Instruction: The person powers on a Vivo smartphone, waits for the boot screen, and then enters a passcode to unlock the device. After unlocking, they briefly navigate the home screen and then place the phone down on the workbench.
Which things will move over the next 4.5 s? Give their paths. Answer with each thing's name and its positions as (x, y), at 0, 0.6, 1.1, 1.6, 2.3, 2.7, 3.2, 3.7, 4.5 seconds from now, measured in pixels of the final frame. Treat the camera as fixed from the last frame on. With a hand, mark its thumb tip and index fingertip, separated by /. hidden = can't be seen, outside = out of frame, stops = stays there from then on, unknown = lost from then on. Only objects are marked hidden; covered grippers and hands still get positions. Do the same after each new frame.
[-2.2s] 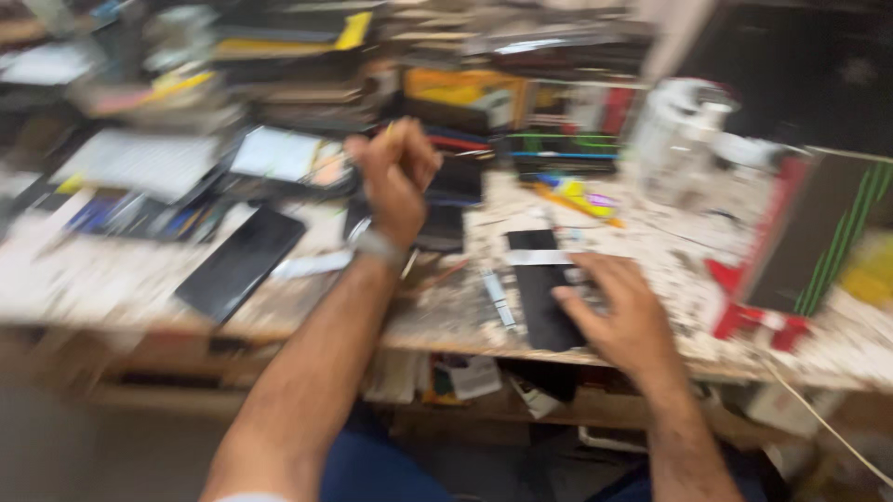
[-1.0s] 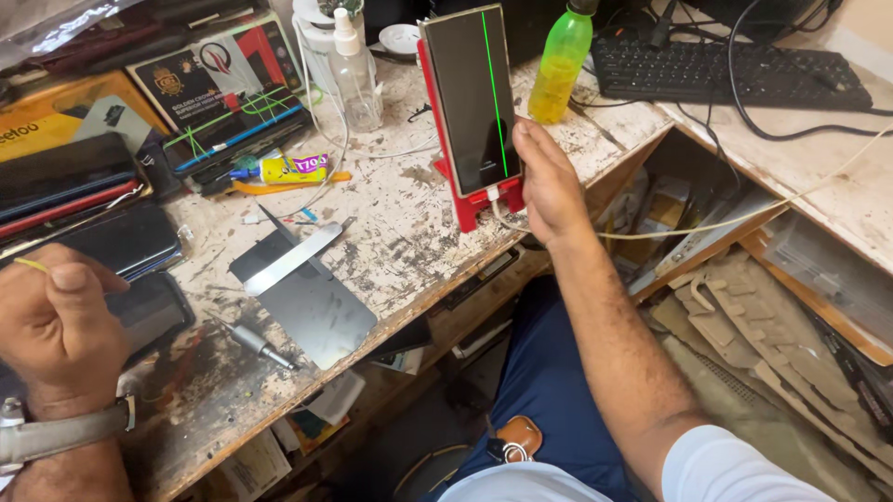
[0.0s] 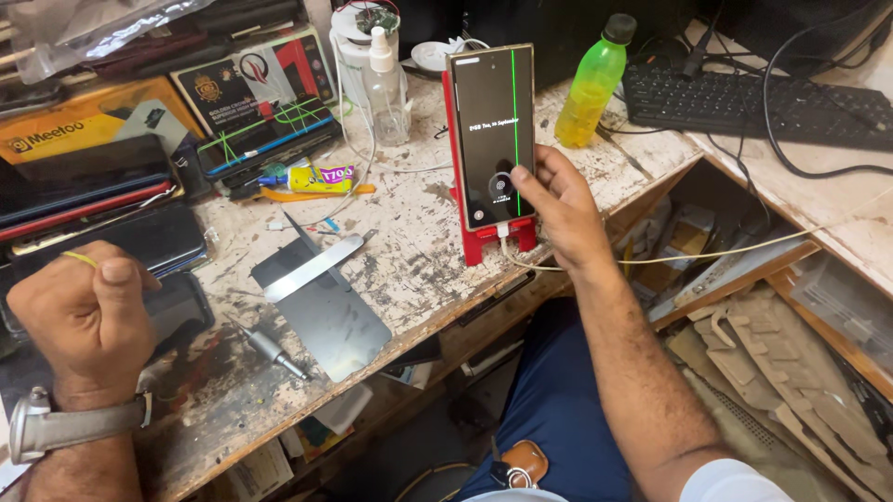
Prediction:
right hand: (517, 169)/(510, 149) (499, 185)/(513, 137) (496, 186)/(510, 140) (516, 160)/(510, 129) (536, 116)/(522, 111) (542, 113)/(529, 113) (533, 116)/(525, 116) (537, 116)/(526, 117) (537, 150)/(517, 140)

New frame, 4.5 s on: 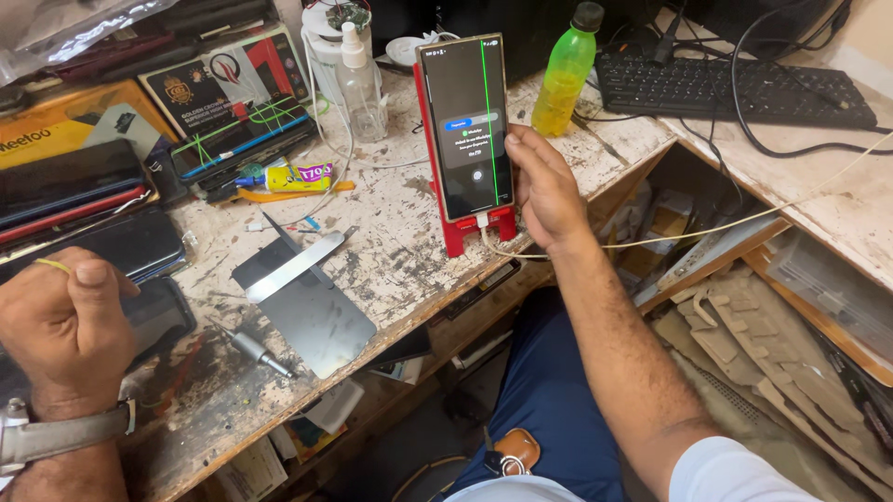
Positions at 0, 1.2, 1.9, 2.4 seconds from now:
right hand: (514, 139)/(494, 130) (493, 156)/(489, 130) (514, 136)/(496, 124) (513, 142)/(520, 101)

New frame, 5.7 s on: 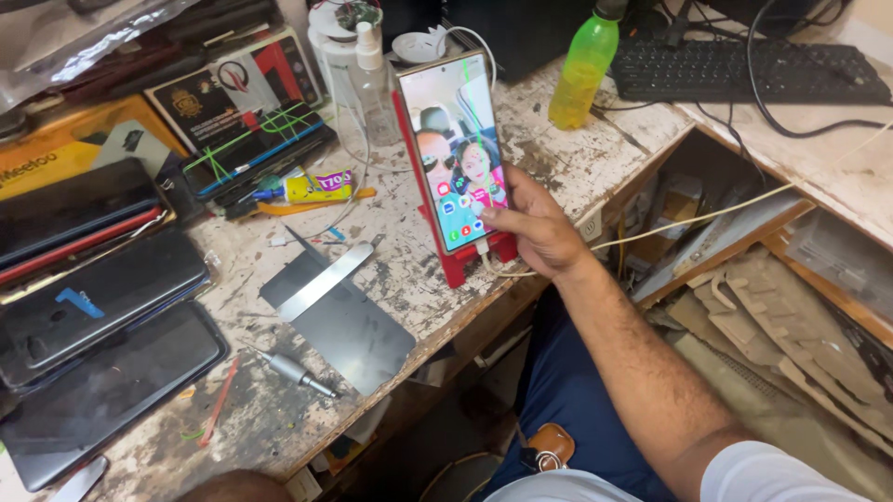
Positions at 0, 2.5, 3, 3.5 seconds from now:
smartphone with green line on screen: (456, 151) (492, 160) (492, 157) (548, 164)
red phone stand: (474, 255) (493, 259) (496, 254) (517, 219)
right hand: (486, 214)/(471, 168) (507, 214)/(497, 172) (510, 203)/(502, 158) (559, 166)/(552, 147)

